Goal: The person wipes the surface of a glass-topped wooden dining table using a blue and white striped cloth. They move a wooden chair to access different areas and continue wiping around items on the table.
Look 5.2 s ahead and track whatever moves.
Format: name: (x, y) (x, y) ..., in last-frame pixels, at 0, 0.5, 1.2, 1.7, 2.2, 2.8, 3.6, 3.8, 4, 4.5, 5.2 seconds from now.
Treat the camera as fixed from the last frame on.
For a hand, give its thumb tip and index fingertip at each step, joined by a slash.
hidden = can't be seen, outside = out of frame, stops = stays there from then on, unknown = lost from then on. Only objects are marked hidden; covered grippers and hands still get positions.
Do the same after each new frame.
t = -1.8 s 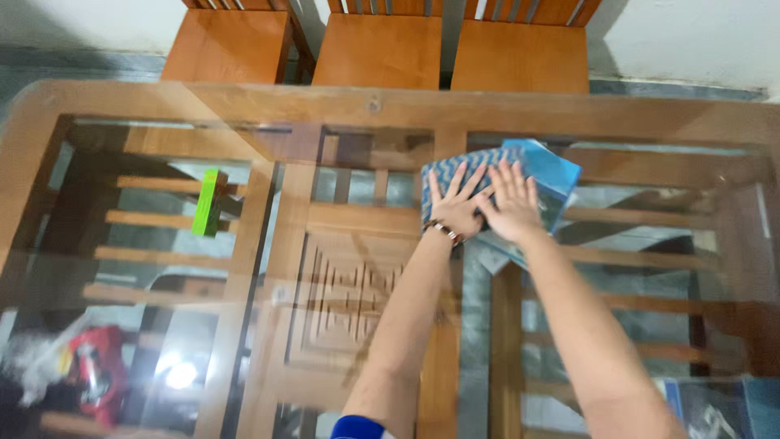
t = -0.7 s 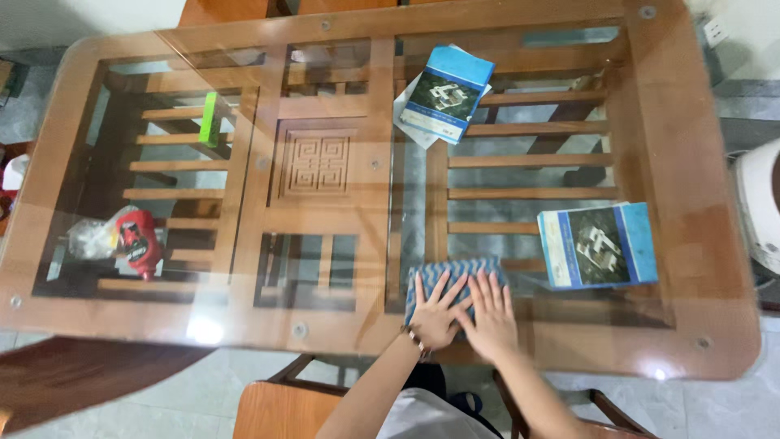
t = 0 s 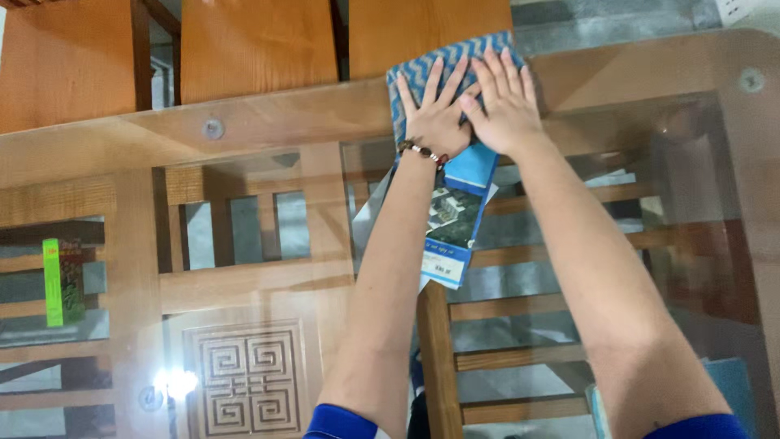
blue and white zigzag cloth: (456, 88) (461, 246) outside (553, 347) (538, 99) (554, 321) outside outside (671, 310) (657, 107) outside
left hand: (469, 116)/(479, 82) (467, 278)/(480, 242) outside (559, 386)/(573, 347) (548, 134)/(558, 87) (559, 349)/(571, 314) outside outside (678, 351)/(702, 311) (663, 142)/(673, 97) outside
right hand: (466, 102)/(479, 62) (466, 263)/(479, 220) outside (561, 362)/(577, 323) (552, 106)/(563, 67) (563, 329)/(577, 293) outside outside (679, 321)/(696, 283) (676, 112)/(681, 79) outside/(656, 435)

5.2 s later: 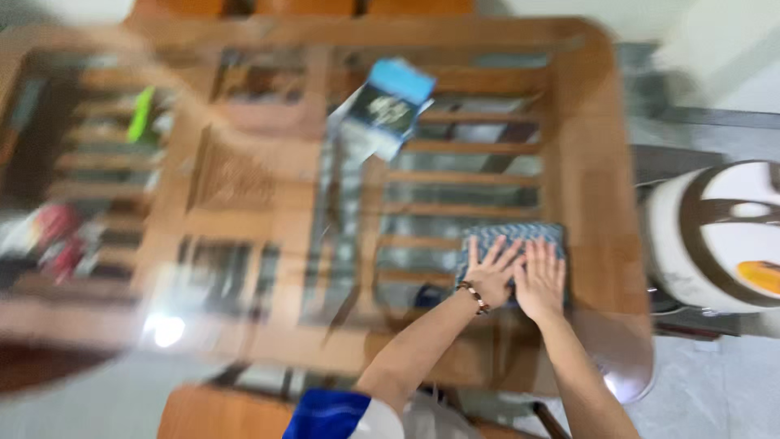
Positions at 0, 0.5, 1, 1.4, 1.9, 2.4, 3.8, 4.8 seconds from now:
blue and white zigzag cloth: (512, 261) (377, 318) (318, 185) (323, 61) (330, 110) (326, 281) (264, 59) (231, 265)
left hand: (510, 287)/(523, 255) (384, 350)/(386, 314) (328, 207)/(322, 176) (324, 72)/(326, 49) (327, 115)/(325, 93) (329, 303)/(324, 274) (257, 58)/(255, 37) (238, 279)/(217, 253)
right hand: (518, 267)/(531, 243) (382, 330)/(391, 298) (329, 201)/(332, 166) (332, 70)/(336, 39) (341, 114)/(341, 86) (341, 292)/(341, 257) (262, 61)/(264, 36) (239, 274)/(233, 239)

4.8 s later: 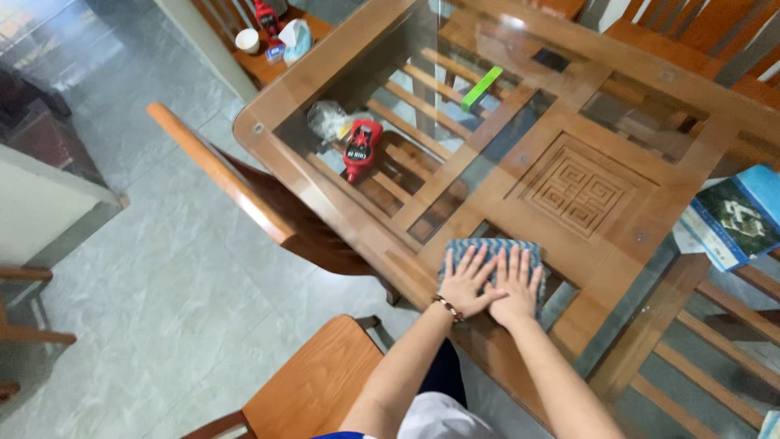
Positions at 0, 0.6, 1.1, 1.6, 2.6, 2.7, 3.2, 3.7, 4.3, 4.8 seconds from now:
blue and white zigzag cloth: (492, 273) (497, 140) (556, 58) (541, 100) (413, 250) (413, 214) hidden hidden (372, 235) (363, 237)
left hand: (502, 295)/(493, 257) (498, 144)/(499, 123) (567, 58)/(567, 44) (548, 105)/(546, 89) (451, 259)/(416, 216) (452, 227)/(422, 180) unknown
right hand: (485, 283)/(504, 251) (498, 144)/(508, 117) (558, 58)/(574, 41) (539, 108)/(555, 86) (512, 213)/(515, 202) (538, 189)/(554, 178) (527, 179)/(559, 159) (529, 160)/(557, 139) (486, 244)/(499, 220) (381, 238)/(381, 214)

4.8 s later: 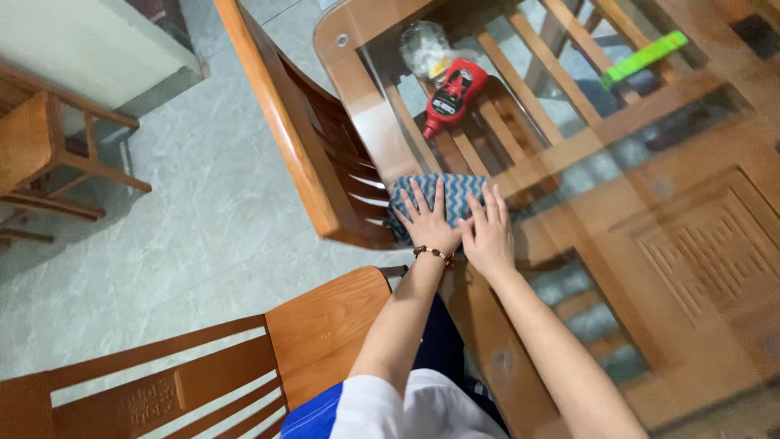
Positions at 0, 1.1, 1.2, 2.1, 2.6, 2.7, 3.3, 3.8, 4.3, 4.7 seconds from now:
blue and white zigzag cloth: (439, 211) (376, 26) (388, 38) (513, 333) (529, 230) (530, 180) (555, 87) (519, 288) (544, 372) (613, 286)
left hand: (468, 219)/(439, 180) (405, 31)/outside (416, 49)/(400, 12) (531, 343)/(536, 307) (554, 231)/(556, 201) (557, 184)/(559, 155) (579, 97)/(585, 68) (544, 296)/(556, 269) (568, 376)/(585, 355) (644, 295)/(662, 270)
right hand: (460, 222)/(468, 195) (387, 38)/(405, 21) (398, 53)/(416, 38) (515, 353)/(533, 359) (531, 240)/(560, 231) (533, 191)/(561, 183) (564, 98)/(586, 88) (524, 310)/(556, 303) (545, 395)/(581, 395) (621, 300)/(657, 299)

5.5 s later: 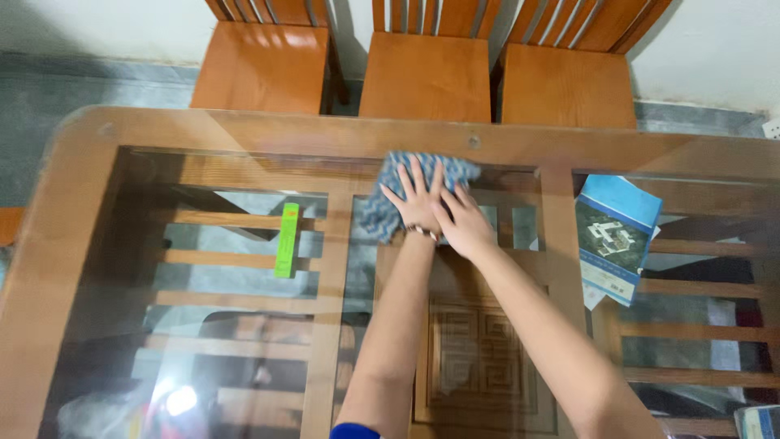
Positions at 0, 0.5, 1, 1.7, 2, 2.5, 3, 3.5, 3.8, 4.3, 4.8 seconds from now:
blue and white zigzag cloth: (418, 195) (458, 359) outside (492, 413) (484, 408) (495, 424) (585, 334) outside (512, 427) (496, 407) (548, 424)
left hand: (446, 192)/(439, 161) (485, 358)/(476, 320) outside (525, 436)/(530, 425) (504, 394)/(500, 391) (492, 383)/(485, 378) (435, 284)/(435, 286) (408, 423)/(410, 426) (407, 340)/(405, 341) (396, 418)/(368, 400) (546, 417)/(532, 393)
right hand: (434, 207)/(441, 185) (486, 385)/(490, 359) outside outside outside (514, 437)/(514, 438) outside outside (685, 438)/(679, 435) outside outside

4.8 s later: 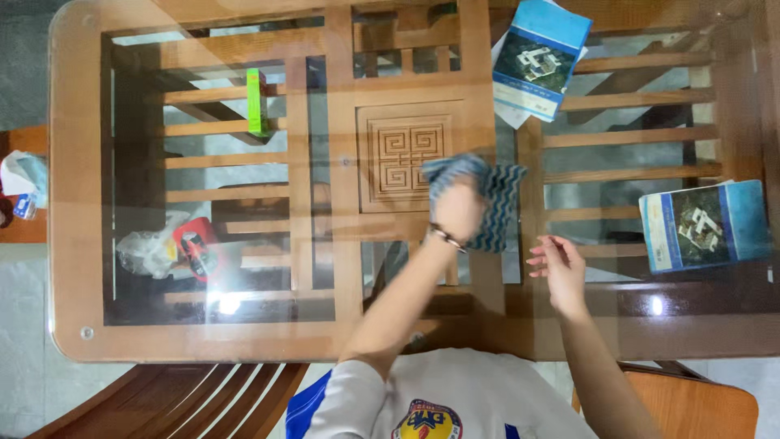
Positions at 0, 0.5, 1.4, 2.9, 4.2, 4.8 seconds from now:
blue and white zigzag cloth: (478, 201) (473, 204) (414, 283) (552, 267) (347, 283) (291, 277)
left hand: (476, 196)/(465, 181) (501, 221)/(476, 181) (443, 297)/(410, 270) (581, 296)/(566, 261) (370, 281)/(339, 269) (309, 269)/(274, 262)
right hand: (548, 245)/(543, 242) (563, 254)/(554, 252) (454, 298)/(445, 280) (558, 286)/(561, 255) (354, 292)/(334, 272) (287, 281)/(266, 263)

